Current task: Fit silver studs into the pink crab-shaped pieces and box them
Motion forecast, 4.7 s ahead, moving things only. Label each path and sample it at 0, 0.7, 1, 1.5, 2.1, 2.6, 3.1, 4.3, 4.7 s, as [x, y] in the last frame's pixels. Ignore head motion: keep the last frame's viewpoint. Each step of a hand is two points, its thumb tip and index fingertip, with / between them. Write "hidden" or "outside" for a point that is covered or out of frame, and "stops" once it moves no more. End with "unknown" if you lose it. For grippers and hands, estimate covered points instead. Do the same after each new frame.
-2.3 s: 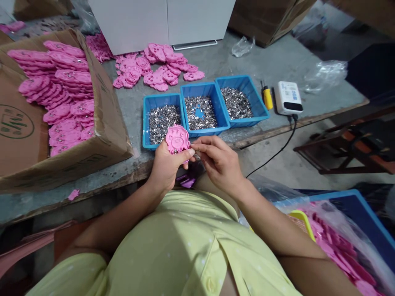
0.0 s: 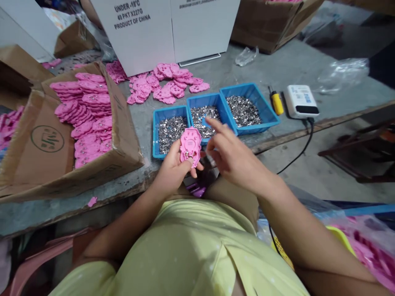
pink crab-shaped plastic piece: [191, 146] [184, 142] [190, 139] [192, 134] [184, 146] [184, 145] [191, 146] [203, 147] [201, 148]
left hand: [201, 161]/[194, 141] [198, 150]/[187, 142] [204, 155]/[189, 141] [200, 160]/[188, 141] [198, 156]/[187, 141] [195, 152]/[189, 140] [203, 156]/[194, 138] [214, 166]/[211, 135] [210, 165]/[210, 135]
right hand: [211, 148]/[211, 152] [182, 171]/[194, 176] [189, 167]/[199, 175] [199, 179]/[202, 182] [199, 165]/[204, 171] [284, 136]/[285, 143] [219, 142]/[223, 147] [206, 151]/[213, 156] [206, 152]/[212, 156]

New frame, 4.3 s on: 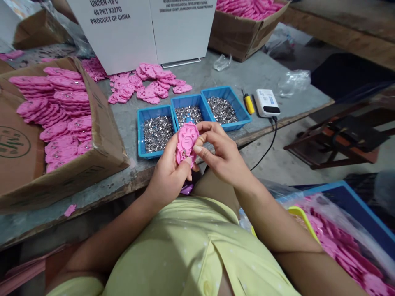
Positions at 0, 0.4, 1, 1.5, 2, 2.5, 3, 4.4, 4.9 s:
pink crab-shaped plastic piece: [187, 144] [186, 145] [184, 142] [186, 143] [187, 141] [187, 140] [186, 138] outside [6, 145]
left hand: [198, 161]/[194, 132] [195, 160]/[193, 132] [193, 158]/[187, 129] [194, 156]/[187, 127] [197, 155]/[188, 125] [194, 153]/[189, 124] [196, 153]/[190, 127] [35, 132]/outside [26, 151]/[8, 135]

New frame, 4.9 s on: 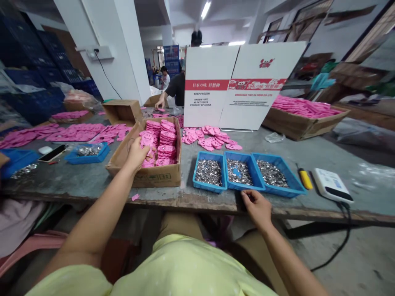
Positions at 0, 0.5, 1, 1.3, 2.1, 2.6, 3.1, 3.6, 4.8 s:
left hand: [151, 149]/[149, 140] [150, 148]/[147, 136] [152, 139]/[149, 139] [153, 140]/[149, 138] [155, 141]/[153, 138] [155, 146]/[153, 138] [152, 151]/[152, 140] [152, 149]/[155, 142] [151, 147]/[153, 139]
right hand: [242, 192]/[241, 196] [241, 192]/[239, 192] [231, 201]/[232, 201] [230, 201]/[230, 198] [231, 199]/[234, 200] [231, 200]/[232, 200] [233, 202]/[234, 205] [236, 204]/[236, 208] [234, 206]/[231, 201]

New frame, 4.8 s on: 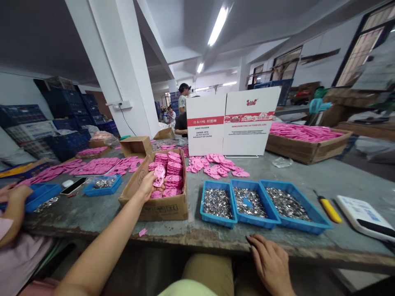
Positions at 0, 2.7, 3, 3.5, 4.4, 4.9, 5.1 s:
pink crab-shaped plastic piece: [241, 173] [241, 173] [241, 173] [241, 170] [241, 170] [222, 175] [221, 168]
left hand: [161, 177]/[163, 170] [156, 175]/[156, 173] [157, 169]/[155, 168] [218, 157]/[219, 155] [225, 166]/[224, 161] [228, 175]/[233, 168] [223, 171]/[230, 166]
right hand: [253, 245]/[248, 238] [255, 247]/[250, 242] [263, 240]/[252, 234] [246, 172]/[244, 172] [242, 168]/[243, 170] [223, 168]/[220, 170] [239, 172]/[236, 170]

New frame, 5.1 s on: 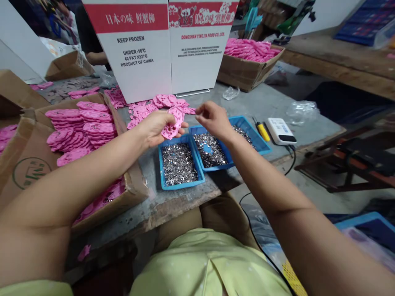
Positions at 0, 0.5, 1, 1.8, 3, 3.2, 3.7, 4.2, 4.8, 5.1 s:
pink crab-shaped plastic piece: [173, 123] [175, 119] [196, 107] [189, 114] [186, 122] stops
left hand: [178, 128]/[185, 117] [180, 120]/[182, 114] [197, 108]/[200, 104] [197, 125]/[192, 116] [193, 131]/[189, 122] [193, 130]/[189, 121] [191, 128]/[186, 120] [192, 130]/[187, 121] [194, 127]/[189, 120] [195, 125]/[189, 120]
right hand: [195, 121]/[191, 118] [203, 138]/[200, 139] [201, 136]/[199, 139] [196, 123]/[201, 124] [191, 123]/[195, 128] [190, 122]/[194, 127] [189, 120]/[193, 126] [189, 122]/[192, 127] [191, 118]/[194, 125] [197, 110]/[198, 118]

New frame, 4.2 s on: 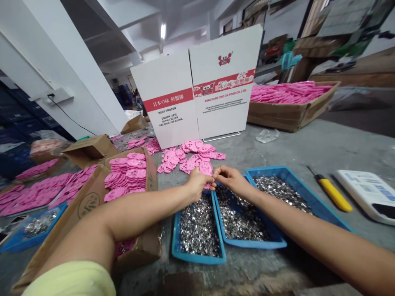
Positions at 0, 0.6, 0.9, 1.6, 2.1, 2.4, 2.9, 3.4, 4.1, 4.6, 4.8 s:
pink crab-shaped plastic piece: [206, 173] [206, 172] [206, 171] [182, 154] [185, 157] stops
left hand: [214, 182]/[208, 171] [216, 180]/[211, 171] [216, 178]/[211, 171] [193, 156]/[191, 156] [195, 157]/[191, 158] [194, 158]/[193, 159] stops
right hand: [208, 176]/[214, 178] [209, 173]/[216, 177] [215, 166]/[221, 170] [223, 166]/[229, 169] [224, 171]/[230, 175] stops

